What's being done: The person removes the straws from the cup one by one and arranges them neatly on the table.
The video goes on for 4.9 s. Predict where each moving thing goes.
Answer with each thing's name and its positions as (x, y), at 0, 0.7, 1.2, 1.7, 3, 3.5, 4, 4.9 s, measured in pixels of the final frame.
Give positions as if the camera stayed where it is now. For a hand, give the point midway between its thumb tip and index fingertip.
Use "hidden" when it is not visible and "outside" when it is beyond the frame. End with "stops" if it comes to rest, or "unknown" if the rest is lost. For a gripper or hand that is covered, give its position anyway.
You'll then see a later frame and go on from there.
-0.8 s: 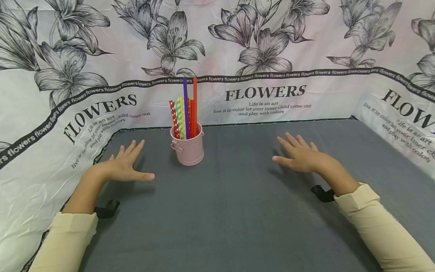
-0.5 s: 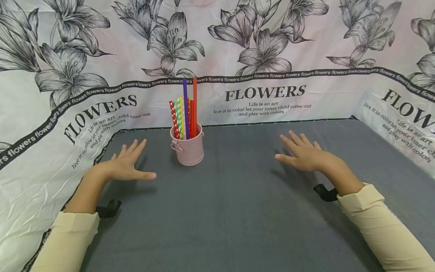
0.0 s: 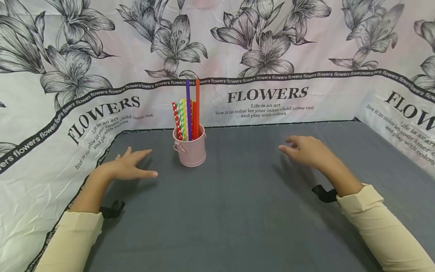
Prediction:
red straw with white dots: (177, 121) (177, 121) (177, 121) (177, 121) (174, 121) (176, 118) (178, 110) (186, 104)
left hand: (160, 161) (178, 151) (191, 143) (195, 140) (198, 140) (197, 138) stops
right hand: (283, 145) (245, 136) (211, 124) (190, 124) (186, 140) (184, 136) (182, 126) (190, 110)

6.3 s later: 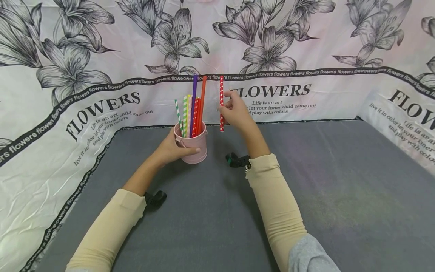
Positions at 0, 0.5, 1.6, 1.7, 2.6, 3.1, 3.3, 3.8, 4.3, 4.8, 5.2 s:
red straw with white dots: (222, 104) (227, 118) (228, 138) (228, 139) (227, 142) (226, 139) stops
red straw with small white stars: (196, 118) (196, 118) (196, 118) (196, 118) (196, 118) (196, 118) (196, 118) (177, 117) (175, 120) (173, 121) (177, 121)
right hand: (224, 101) (228, 115) (230, 136) (229, 137) (229, 132) (208, 111) (199, 115) (187, 122) (186, 128) stops

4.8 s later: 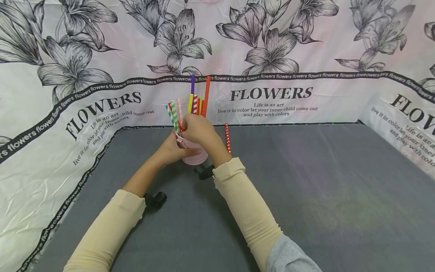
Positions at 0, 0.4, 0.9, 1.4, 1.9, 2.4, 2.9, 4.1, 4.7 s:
red straw with small white stars: (178, 121) (179, 122) (181, 115) (182, 112) (187, 106) (195, 95) (216, 90) (237, 115) (238, 126)
right hand: (188, 134) (188, 132) (188, 129) (189, 126) (190, 114) (197, 98) (218, 90) (239, 111) (240, 121)

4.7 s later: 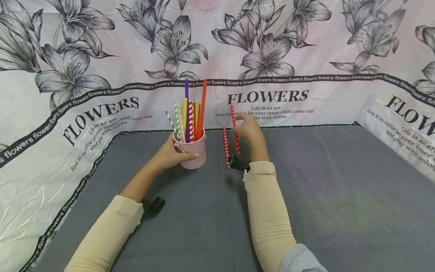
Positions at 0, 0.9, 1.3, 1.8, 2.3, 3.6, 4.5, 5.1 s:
red straw with small white stars: (235, 129) (239, 139) (239, 143) (239, 144) (240, 145) hidden (239, 145) (239, 145)
red and white striped straw: (190, 122) (190, 122) (190, 122) (190, 122) (190, 122) (190, 122) (188, 112) (179, 119)
right hand: (238, 124) (240, 135) (241, 138) (241, 140) (241, 141) (223, 111) (189, 121) (188, 132)

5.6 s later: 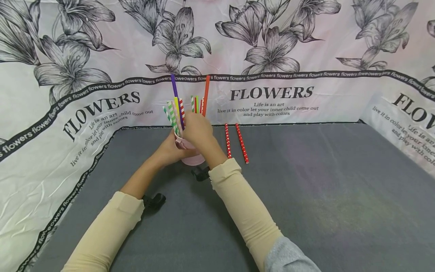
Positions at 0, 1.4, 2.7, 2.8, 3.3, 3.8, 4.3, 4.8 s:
red and white striped straw: (182, 114) (189, 101) (230, 94) (233, 96) (242, 106) (250, 116) (251, 127) (256, 135)
right hand: (188, 128) (193, 108) (233, 95) (236, 96) (245, 103) (253, 112) (254, 123) (259, 131)

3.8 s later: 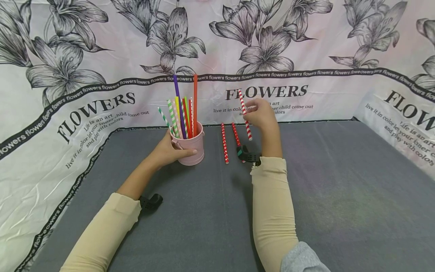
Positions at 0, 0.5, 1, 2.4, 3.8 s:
red and white striped straw: (245, 115) (246, 126) (252, 134) (252, 141) (253, 142)
right hand: (248, 111) (249, 122) (254, 130) (256, 138) (196, 111)

